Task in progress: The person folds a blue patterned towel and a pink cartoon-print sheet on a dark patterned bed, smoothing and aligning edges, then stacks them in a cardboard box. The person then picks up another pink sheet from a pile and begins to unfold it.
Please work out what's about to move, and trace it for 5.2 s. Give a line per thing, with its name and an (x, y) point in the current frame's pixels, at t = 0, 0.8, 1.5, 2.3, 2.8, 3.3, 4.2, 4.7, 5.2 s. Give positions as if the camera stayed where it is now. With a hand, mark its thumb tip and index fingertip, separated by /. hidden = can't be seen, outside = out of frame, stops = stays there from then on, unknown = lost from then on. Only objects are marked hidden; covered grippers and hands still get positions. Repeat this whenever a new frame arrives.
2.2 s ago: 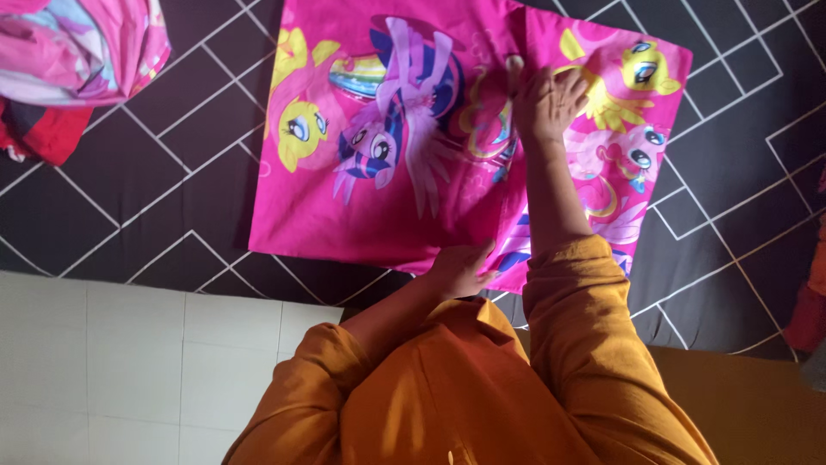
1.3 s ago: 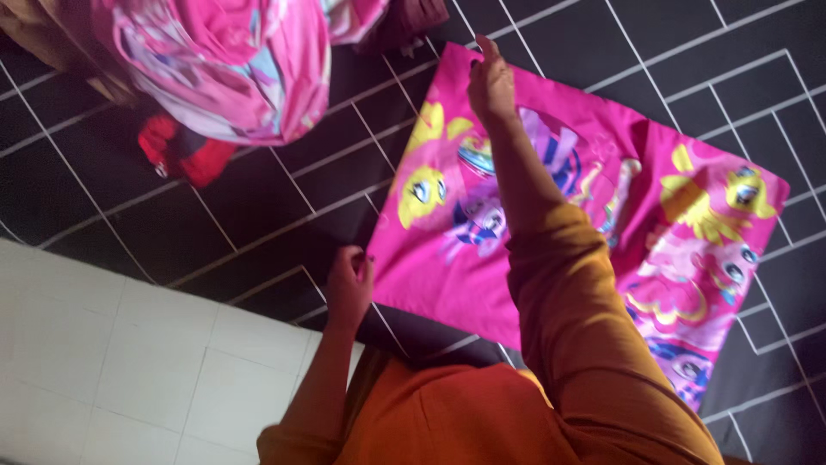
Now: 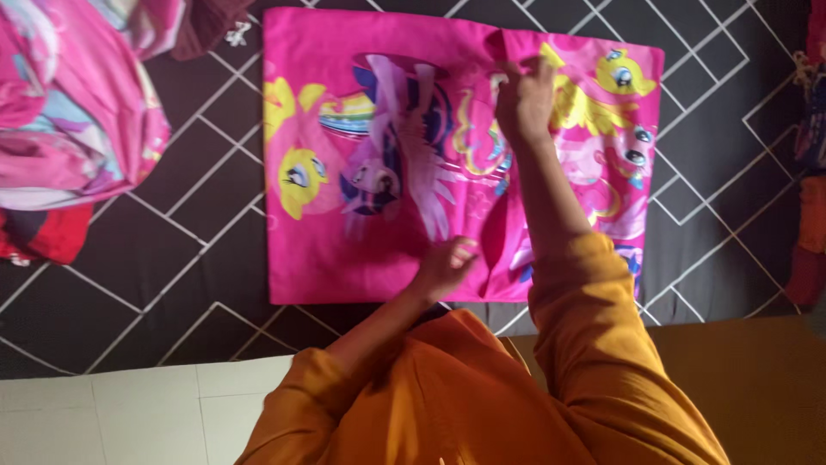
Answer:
pink pony-print pillowcase: (458, 161) (455, 170) (449, 170) (461, 151) (464, 167) (459, 174) (448, 188) (460, 172) (494, 115)
left hand: (474, 254)/(471, 238) (481, 281)/(476, 268) (483, 75)/(479, 49) (532, 96)/(543, 57) (485, 190)/(488, 162) (470, 300)/(466, 275) (388, 321)/(393, 296) (314, 288)/(323, 277) (307, 101)/(306, 93)
right hand: (506, 80)/(503, 66) (523, 67)/(520, 48) (678, 70)/(665, 68) (646, 72)/(675, 41) (697, 202)/(694, 191) (637, 285)/(636, 295) (601, 314)/(618, 300) (619, 315)/(617, 306) (709, 148)/(710, 144)

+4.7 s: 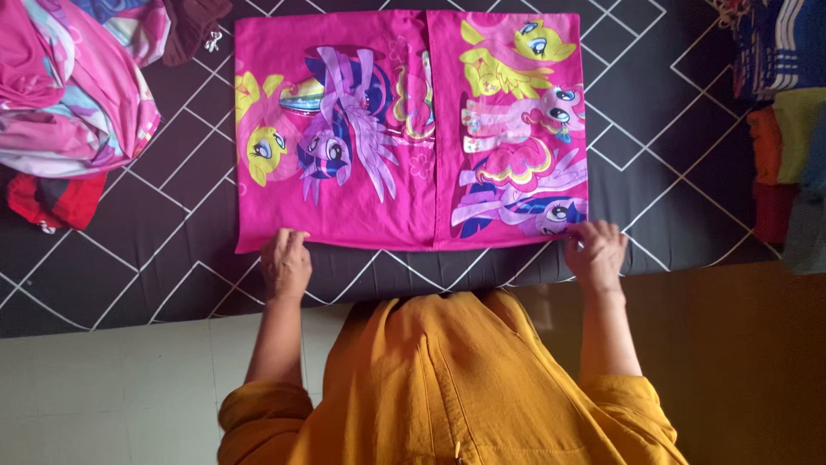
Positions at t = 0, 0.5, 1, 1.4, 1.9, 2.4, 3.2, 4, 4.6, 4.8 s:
pink pony-print pillowcase: (410, 129) (422, 70) (421, 70) (413, 73) (418, 72) (436, 140) (443, 154) (436, 167) (429, 174) (429, 172)
left hand: (299, 244)/(305, 234) (262, 78)/(260, 72) outside (278, 28)/outside (252, 113)/(242, 116) (252, 200)/(239, 195) (271, 219)/(261, 219) (279, 220)/(255, 204) (430, 155)/(423, 117) (427, 153)/(419, 115)
right hand: (577, 238)/(573, 230) (627, 69)/(627, 66) (589, 11)/(588, 11) (585, 24)/(599, 14) (573, 85)/(590, 97) (604, 135)/(627, 144) (615, 178)/(627, 185) (622, 178)/(634, 176) (497, 145)/(511, 106) (538, 124)/(560, 90)

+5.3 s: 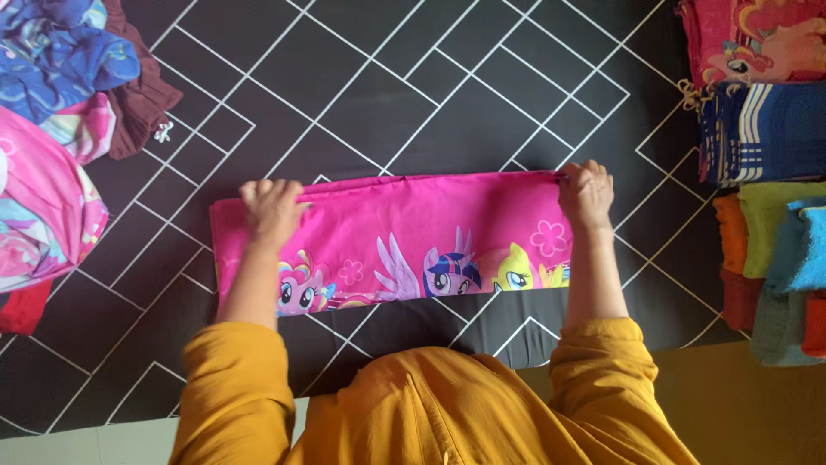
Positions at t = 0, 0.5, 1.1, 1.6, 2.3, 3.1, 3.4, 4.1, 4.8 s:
pink pony-print pillowcase: (398, 240) (361, 68) (442, 137) (436, 191) (429, 191) (431, 186) (425, 179) (429, 200) (437, 208)
left hand: (306, 205)/(299, 191) (50, 12)/outside (268, 253)/(273, 247) (262, 283)/(257, 278) (264, 253)/(263, 250) (297, 234)/(259, 213) (298, 135)/(297, 98) (291, 179)/(298, 174) (311, 207)/(314, 189)
right hand: (566, 176)/(561, 169) outside (656, 236)/(651, 226) (631, 250)/(632, 241) (609, 223)/(615, 230) (576, 216)/(610, 198) (572, 105)/(573, 79) (589, 158)/(585, 158) (586, 192)/(581, 174)

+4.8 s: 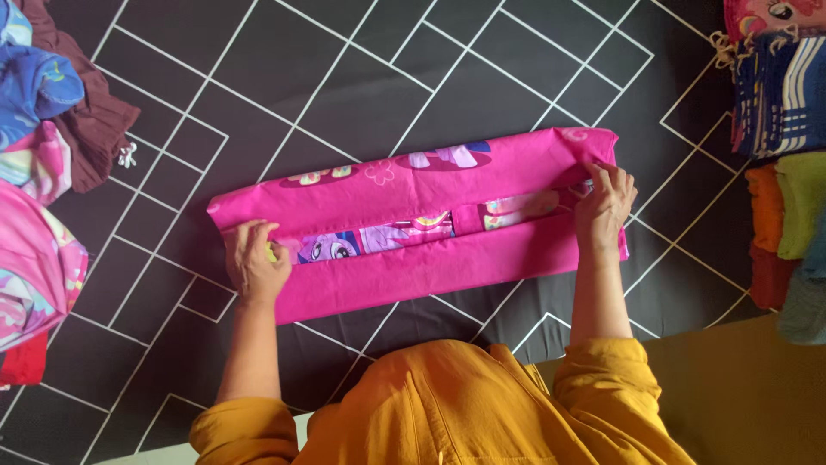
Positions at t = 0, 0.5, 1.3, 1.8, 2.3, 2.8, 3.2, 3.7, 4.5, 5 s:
pink pony-print pillowcase: (423, 225) (417, 229) (416, 233) (405, 223) (413, 234) (414, 236) (417, 238) (384, 278) (334, 256) (322, 270)
left hand: (276, 244)/(277, 225) (345, 200)/(343, 170) (381, 209)/(363, 171) (208, 204)/(196, 190) (217, 214)/(196, 192) (439, 261)/(416, 221) (427, 263)/(410, 228) (432, 263)/(420, 232) (220, 272)/(246, 240) (228, 254)/(201, 240)
right hand: (594, 186)/(587, 166) (603, 138)/(628, 122) (520, 151)/(552, 119) (571, 161)/(584, 136) (584, 167)/(608, 146) (597, 187)/(618, 191) (612, 175)/(608, 176) (466, 270)/(453, 241) (278, 245)/(275, 228) (329, 243)/(317, 206)

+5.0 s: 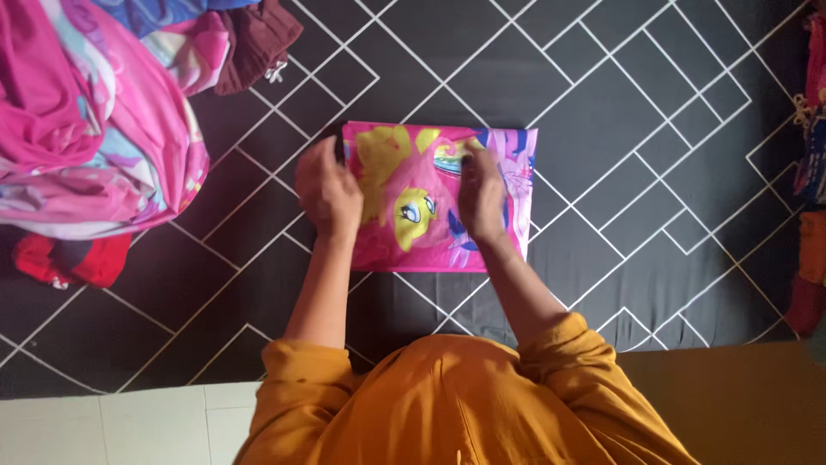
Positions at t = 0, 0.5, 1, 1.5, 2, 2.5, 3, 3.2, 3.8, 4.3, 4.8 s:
pink pony-print pillowcase: (436, 198) (446, 205) (451, 203) (449, 207) (447, 199) (440, 189) (450, 187) (447, 186) (424, 183) (399, 180) (394, 172)
left hand: (347, 160)/(334, 136) (398, 192)/(385, 155) (354, 238)/(342, 221) (349, 239)/(338, 222) (436, 245)/(436, 212) (423, 204)/(418, 162) (440, 145)/(434, 106) (452, 151)/(449, 113) (413, 245)/(422, 221) (374, 222)/(377, 212) (368, 221)/(373, 212)
right hand: (452, 173)/(453, 135) (523, 190)/(551, 157) (527, 278)/(527, 267) (530, 274)/(529, 266) (482, 256)/(489, 221) (496, 205)/(517, 165) (536, 156)/(557, 136) (534, 195)/(540, 179) (449, 197)/(465, 138) (392, 127)/(387, 108) (387, 88)/(396, 98)

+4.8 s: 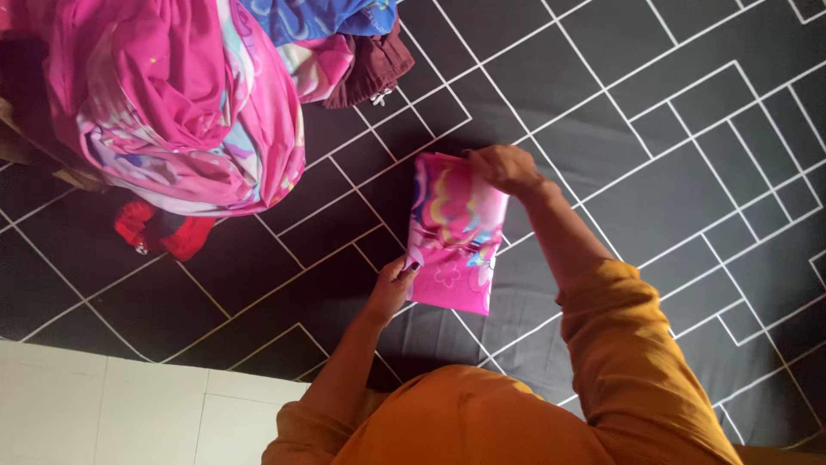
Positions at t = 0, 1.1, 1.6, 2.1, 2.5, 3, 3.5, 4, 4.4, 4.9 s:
pink pony-print pillowcase: (456, 232) (462, 230) (537, 320) (547, 332) (747, 359) outside outside outside outside outside
left hand: (416, 269)/(424, 262) (422, 267)/(405, 239) (470, 276)/(457, 251) (481, 307)/(469, 309) (652, 312)/(646, 313) outside outside outside outside outside
right hand: (474, 157)/(478, 165) (476, 179)/(490, 166) (604, 324)/(619, 325) (611, 344)/(608, 342) (783, 360)/(783, 347) outside outside outside outside outside

